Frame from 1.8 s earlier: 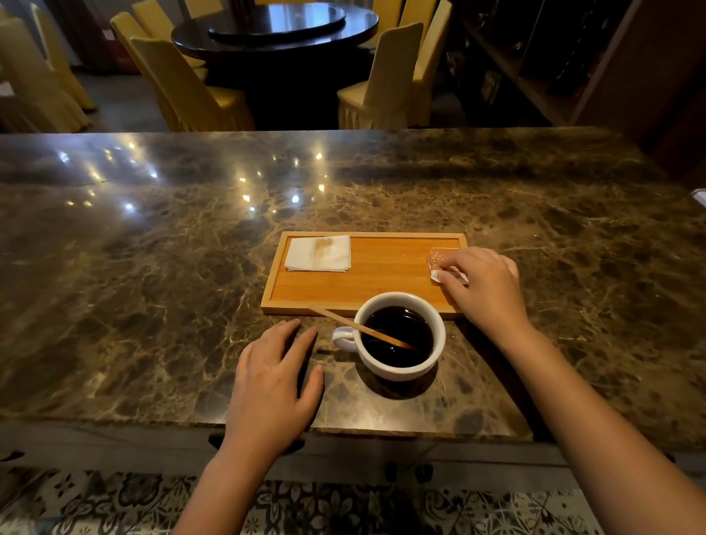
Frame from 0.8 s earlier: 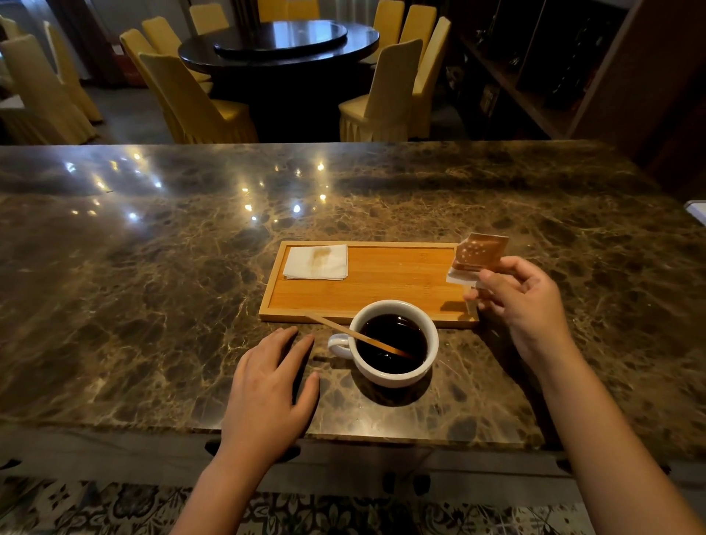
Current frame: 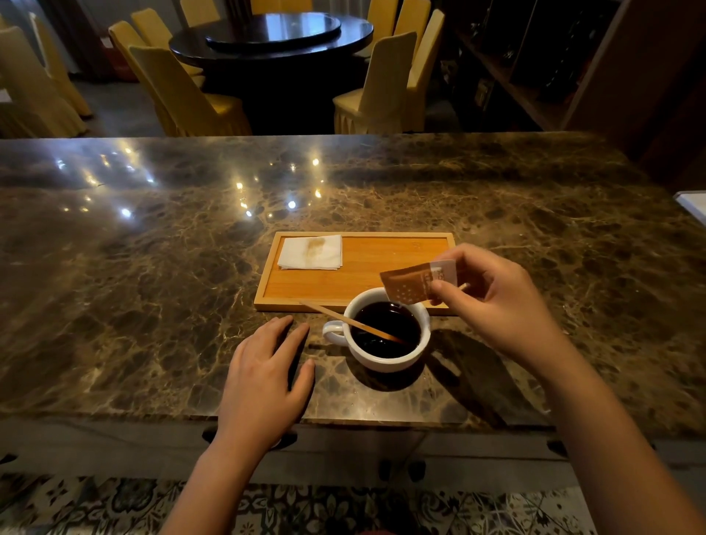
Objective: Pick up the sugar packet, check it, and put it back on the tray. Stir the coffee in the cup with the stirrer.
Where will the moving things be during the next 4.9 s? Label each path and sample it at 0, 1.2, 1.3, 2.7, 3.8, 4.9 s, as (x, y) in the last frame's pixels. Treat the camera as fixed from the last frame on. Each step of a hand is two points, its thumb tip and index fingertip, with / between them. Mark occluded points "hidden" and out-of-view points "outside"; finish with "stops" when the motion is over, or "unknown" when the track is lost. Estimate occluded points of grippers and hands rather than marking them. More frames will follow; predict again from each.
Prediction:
brown and white sugar packet: (417, 281) (431, 272) (437, 268) (429, 254) hidden (428, 254)
wooden stirrer: (351, 321) (351, 321) (351, 321) (351, 321) (376, 298) (442, 314)
left hand: (311, 359)/(303, 325) (311, 359)/(303, 325) (311, 360)/(303, 325) (311, 360)/(304, 322) (335, 326)/(346, 328) (336, 328)/(347, 329)
right hand: (430, 282)/(425, 272) (453, 257)/(445, 262) (458, 256)/(454, 256) (438, 262)/(428, 247) (353, 276)/(351, 276) (441, 300)/(434, 308)

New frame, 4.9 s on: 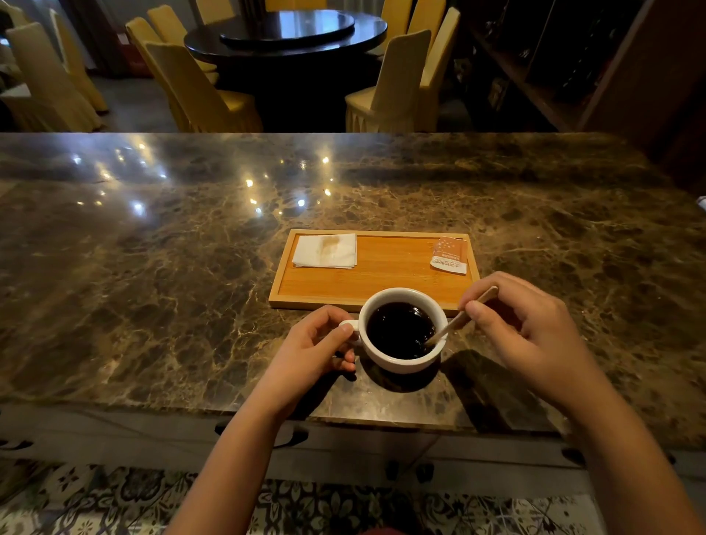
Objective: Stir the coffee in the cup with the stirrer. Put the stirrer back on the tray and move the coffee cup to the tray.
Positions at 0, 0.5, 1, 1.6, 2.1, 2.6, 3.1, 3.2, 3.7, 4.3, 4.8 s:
wooden stirrer: (460, 317) (441, 308) (420, 310) (420, 321) (444, 321) (452, 290) (464, 271) (465, 270) (372, 198) (309, 290) (323, 277)
right hand: (461, 302)/(453, 310) (447, 304)/(437, 304) (439, 303)/(425, 301) (435, 307)/(419, 309) (445, 316)/(434, 317) (466, 274)/(450, 261) (482, 244)/(476, 240) (483, 239)/(476, 237) (383, 186)/(378, 176) (312, 280)/(307, 274) (340, 273)/(336, 262)

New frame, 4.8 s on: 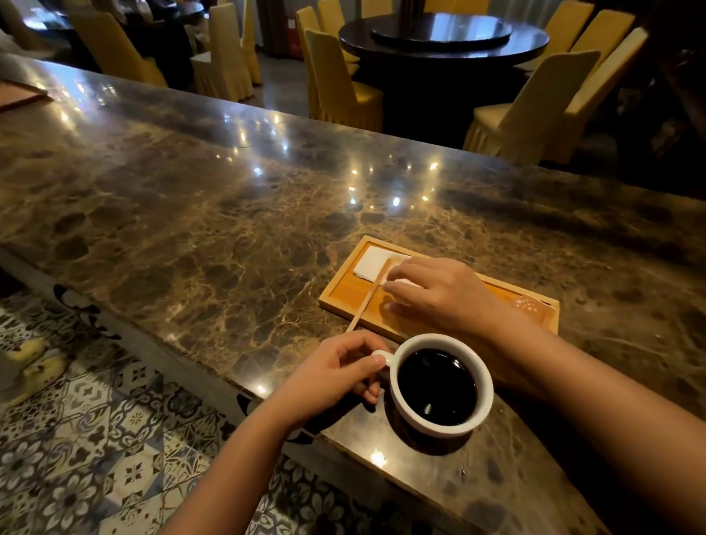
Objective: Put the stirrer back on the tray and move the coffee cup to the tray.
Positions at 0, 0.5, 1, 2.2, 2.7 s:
white coffee cup: (439, 386) (436, 384) (437, 385) (474, 273) (474, 277)
left hand: (385, 359)/(395, 363) (386, 359)/(393, 372) (394, 356)/(391, 377) (431, 251)/(438, 265) (434, 255)/(440, 269)
right hand: (394, 298)/(395, 285) (503, 388)/(534, 350) (500, 441)/(566, 402) (505, 439)/(564, 403) (503, 434)/(560, 407)

